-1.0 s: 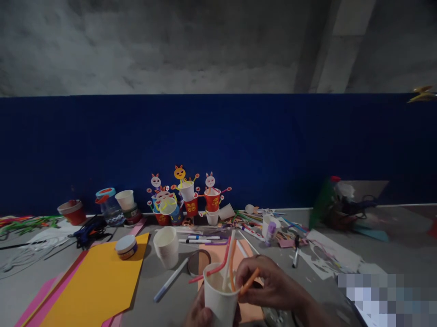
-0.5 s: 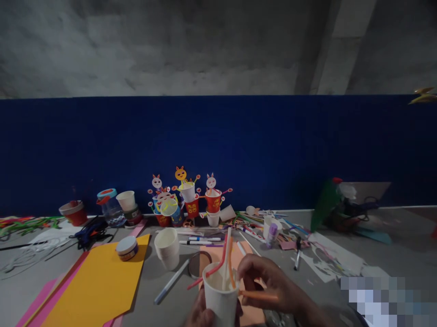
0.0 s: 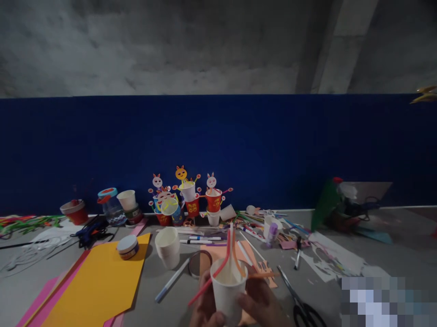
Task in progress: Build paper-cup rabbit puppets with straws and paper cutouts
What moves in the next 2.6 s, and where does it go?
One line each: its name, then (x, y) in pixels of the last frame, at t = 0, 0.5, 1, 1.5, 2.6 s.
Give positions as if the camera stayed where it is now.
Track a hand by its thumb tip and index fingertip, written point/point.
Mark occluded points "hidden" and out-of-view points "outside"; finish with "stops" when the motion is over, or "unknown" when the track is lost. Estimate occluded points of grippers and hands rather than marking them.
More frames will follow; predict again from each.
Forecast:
white paper cup with bendy straws: (229, 292) (238, 303) (240, 303) (240, 302) (238, 296)
right hand: (240, 299)/(229, 273) (252, 302)/(233, 284) (253, 305)/(233, 281) (249, 298)/(233, 285) (247, 295)/(228, 277)

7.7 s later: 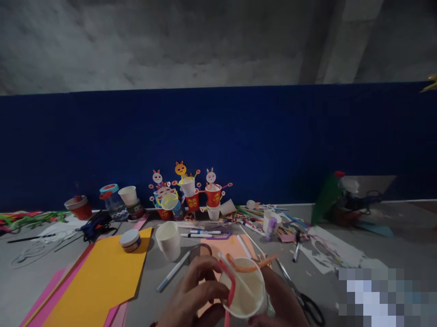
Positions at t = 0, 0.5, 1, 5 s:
white paper cup with bendy straws: (246, 289) (244, 293) (240, 277) (218, 295)
left hand: (222, 296)/(229, 301) (223, 307)/(228, 309) (219, 286)/(225, 272) (202, 290)/(218, 267)

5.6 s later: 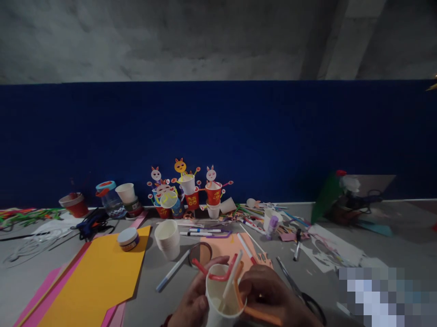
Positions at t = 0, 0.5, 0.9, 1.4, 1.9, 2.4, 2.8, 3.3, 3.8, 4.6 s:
white paper cup with bendy straws: (224, 298) (224, 293) (223, 280) (226, 283) (229, 282) (229, 291) (233, 290) (227, 286) (224, 272) (222, 274)
left hand: (205, 299)/(224, 268) (206, 291)/(221, 258) (211, 281)/(213, 250) (212, 284)/(219, 256) (215, 287)/(222, 258) (216, 288)/(225, 259) (218, 293)/(226, 264) (216, 278)/(221, 253) (216, 272)/(215, 248) (190, 246)/(207, 244)
right hand: (237, 311)/(242, 315) (239, 312)/(232, 294) (243, 286)/(234, 254) (240, 291)/(234, 273) (246, 299)/(239, 283) (249, 303)/(244, 284) (249, 305)/(250, 288) (244, 288)/(241, 274) (230, 285)/(224, 254) (227, 291)/(224, 259)

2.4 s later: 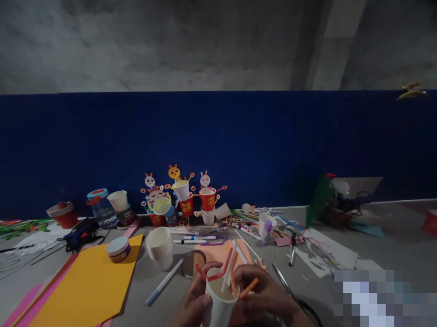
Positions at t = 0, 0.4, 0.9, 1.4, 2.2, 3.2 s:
white paper cup with bendy straws: (221, 301) (225, 299) (219, 295) (216, 280) (214, 283) (212, 286)
left hand: (208, 298)/(218, 266) (209, 302)/(218, 271) (208, 287)/(214, 261) (208, 280)/(208, 255) (181, 253)/(199, 251) (212, 254)/(210, 255)
right hand: (241, 312)/(237, 293) (241, 313)/(243, 297) (236, 295)/(234, 282) (222, 294)/(218, 262) (220, 301)/(218, 267) (220, 308)/(216, 273)

